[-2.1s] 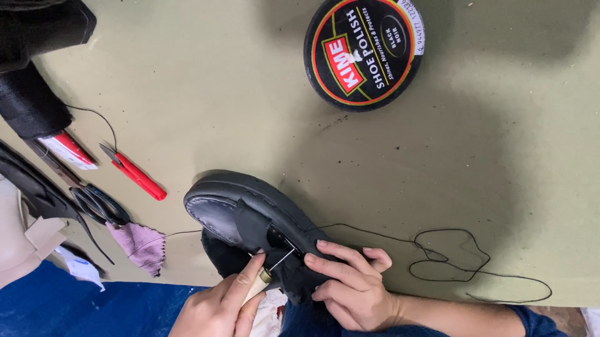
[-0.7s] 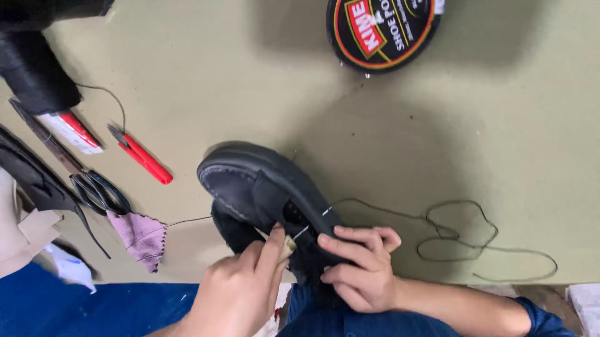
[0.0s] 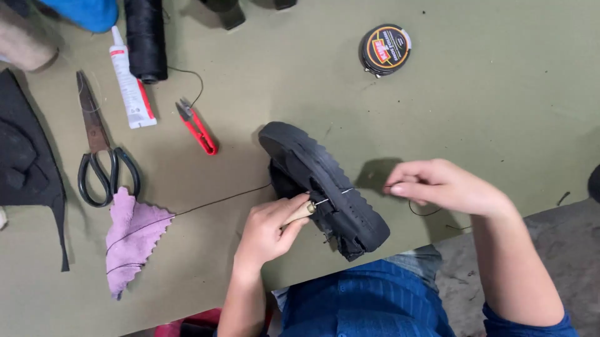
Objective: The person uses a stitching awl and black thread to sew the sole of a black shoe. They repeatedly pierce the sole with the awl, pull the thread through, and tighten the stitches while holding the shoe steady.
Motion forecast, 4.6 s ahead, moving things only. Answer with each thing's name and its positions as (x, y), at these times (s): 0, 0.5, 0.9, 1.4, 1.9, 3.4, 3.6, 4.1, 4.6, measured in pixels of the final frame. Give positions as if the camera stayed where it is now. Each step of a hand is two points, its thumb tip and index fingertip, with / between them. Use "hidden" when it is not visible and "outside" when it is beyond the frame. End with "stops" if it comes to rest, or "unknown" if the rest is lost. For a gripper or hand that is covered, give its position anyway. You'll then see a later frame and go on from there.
black sandal: (322, 187) (320, 196) (316, 204) (312, 206) (311, 205) (313, 186) (317, 189) (319, 189) (311, 188)
wooden-handled stitching awl: (306, 209) (303, 220) (300, 227) (297, 230) (297, 229) (321, 214) (322, 216) (323, 213) (318, 216)
black stitching thread: (386, 191) (449, 168) (460, 176) (360, 189) (376, 205) (394, 157) (413, 156) stops
left hand: (306, 215)/(309, 195) (299, 226)/(304, 207) (298, 236)/(301, 216) (296, 239)/(298, 219) (295, 238)/(299, 219) (322, 228)/(316, 200) (323, 227)/(317, 201) (325, 229)/(319, 203) (319, 232)/(313, 205)
right hand: (395, 187)/(390, 194) (554, 177)/(521, 181) outside (347, 206)/(339, 201) (360, 230)/(363, 213) (384, 196)/(372, 190) (351, 225)/(365, 193) (351, 219)/(365, 197) (347, 214)/(358, 192)

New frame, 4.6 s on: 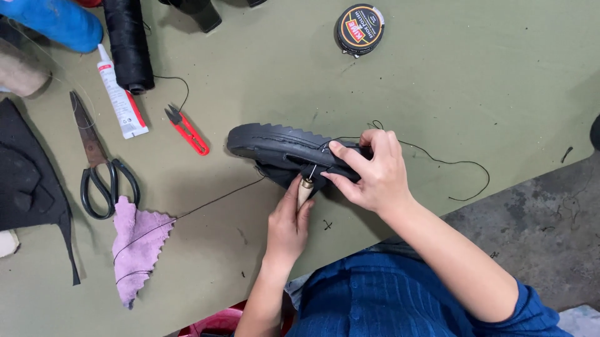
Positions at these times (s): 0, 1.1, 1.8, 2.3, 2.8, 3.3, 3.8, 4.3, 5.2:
wooden-handled stitching awl: (307, 187) (306, 192) (307, 193) (298, 205) (291, 211) (284, 211) (291, 209) (293, 210) (281, 202)
left hand: (310, 202)/(300, 178) (309, 208)/(300, 179) (310, 209)/(296, 184) (301, 216)/(289, 198) (292, 223)/(281, 205) (291, 225)/(278, 202) (296, 223)/(283, 201) (300, 222)/(285, 200) (286, 211)/(275, 190)
right hand: (328, 169)/(333, 147) (323, 167)/(331, 144) (325, 168)/(335, 144) (328, 157)/(333, 132) (328, 158)/(333, 117) (322, 167)/(327, 134) (326, 166)/(329, 134) (336, 171)/(338, 138) (342, 174)/(339, 142)

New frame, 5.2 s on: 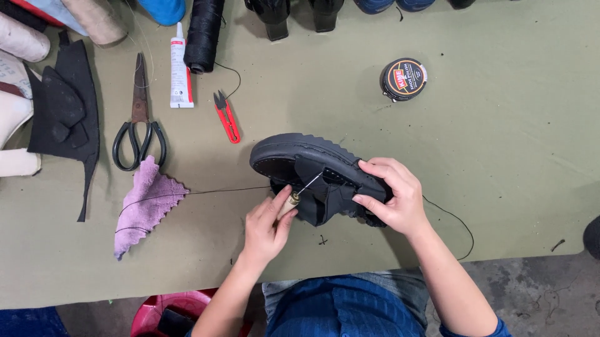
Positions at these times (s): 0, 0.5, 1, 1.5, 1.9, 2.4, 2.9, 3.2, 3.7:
wooden-handled stitching awl: (292, 201) (292, 198) (298, 196) (293, 197) (291, 199) (257, 219) (203, 186) (168, 164) (260, 132)
black stitching thread: (441, 208) (441, 208) (441, 208) (441, 208) (441, 208) (441, 208) (198, 233) (243, 218) (363, 170)
left hand: (293, 211)/(289, 190) (284, 201)/(296, 188) (283, 197)/(305, 188) (281, 198)/(296, 191) (279, 203)/(291, 196) (255, 231)/(251, 208) outside (211, 169)/(199, 157) (277, 128)/(278, 125)
right hand: (354, 193)/(360, 165) (354, 194)/(360, 166) (355, 194)/(359, 167) (355, 195)/(359, 168) (354, 195)/(359, 168) (352, 196)/(357, 168) (344, 196)/(354, 161) (347, 207)/(374, 148) (373, 193)/(373, 188)

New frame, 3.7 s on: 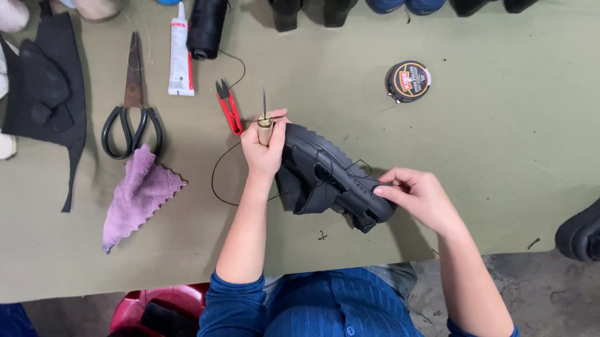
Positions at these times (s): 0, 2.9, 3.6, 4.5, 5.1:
black sandal: (330, 178) (319, 194) (317, 189) (326, 197) (325, 195)
wooden-handled stitching awl: (265, 124) (273, 141) (274, 146) (281, 170) (293, 233)
black stitching thread: (361, 167) (535, 130) (380, 145) (384, 171) (389, 175)
left hand: (284, 121)/(285, 118) (278, 134)/(282, 139) (283, 141)/(284, 132) (298, 164)/(299, 146) (307, 218)/(307, 203)
right hand: (377, 192)/(376, 186) (549, 149)/(564, 142) (349, 190)/(348, 185) (379, 180)/(375, 183) (390, 193)/(385, 193)

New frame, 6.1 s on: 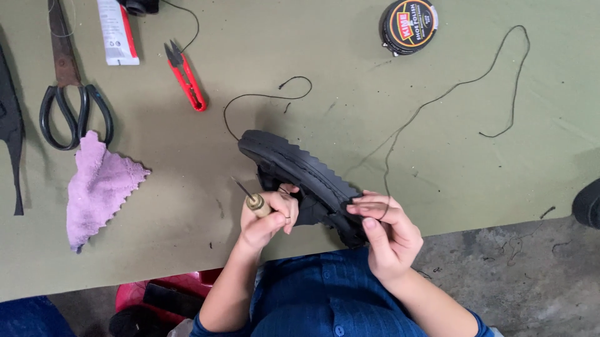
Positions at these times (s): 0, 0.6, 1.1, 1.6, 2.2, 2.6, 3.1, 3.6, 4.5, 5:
black sandal: (305, 184) (304, 185) (296, 186) (296, 190) (293, 191) (289, 197) (294, 184) (295, 182) (296, 184) (290, 169)
wooden-handled stitching awl: (256, 203) (256, 210) (235, 175) (229, 170) (225, 170) (226, 249) (284, 246) (288, 241) (290, 243) hidden
black stitching thread: (387, 164) (393, 160) (411, 183) (391, 175) (385, 174) (362, 150) stops
left hand: (283, 215)/(282, 225) (287, 212)/(285, 223) (260, 191)/(260, 195) (255, 187)/(256, 186) (252, 183)/(255, 186) (236, 252)/(226, 229) (288, 255)/(279, 228) (291, 252)/(283, 224) (291, 260)/(285, 223) (288, 248)/(293, 245)
right hand: (368, 220)/(361, 216) (389, 204)/(375, 207) (380, 227)/(369, 228) (373, 232)/(360, 232) (368, 232)/(363, 233) (317, 230)/(311, 193) (323, 223)/(323, 187) (323, 221)/(325, 186) (324, 221)/(326, 188) (323, 227)/(321, 194)

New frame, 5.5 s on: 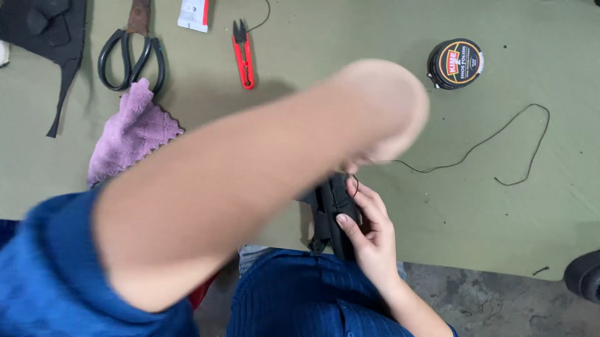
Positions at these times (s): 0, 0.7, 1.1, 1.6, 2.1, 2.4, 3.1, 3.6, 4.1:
black sandal: (336, 211) (331, 173) (332, 176) (334, 172) (341, 169) stops
wooden-handled stitching awl: hidden (197, 163) (290, 189) (309, 230) (320, 227) stops
left hand: (358, 165)/(352, 168) (211, 177)/(212, 162) (300, 200)/(296, 197) (309, 239)/(312, 229) (318, 236)/(322, 219) (318, 235)/(323, 219) (318, 234)/(324, 220) (319, 234)/(322, 208) (321, 235)/(322, 209)
right hand: (341, 216)/(347, 192) (350, 212)/(359, 180) (346, 212)/(356, 179) (344, 211)/(360, 183) (346, 211)/(365, 182) stops

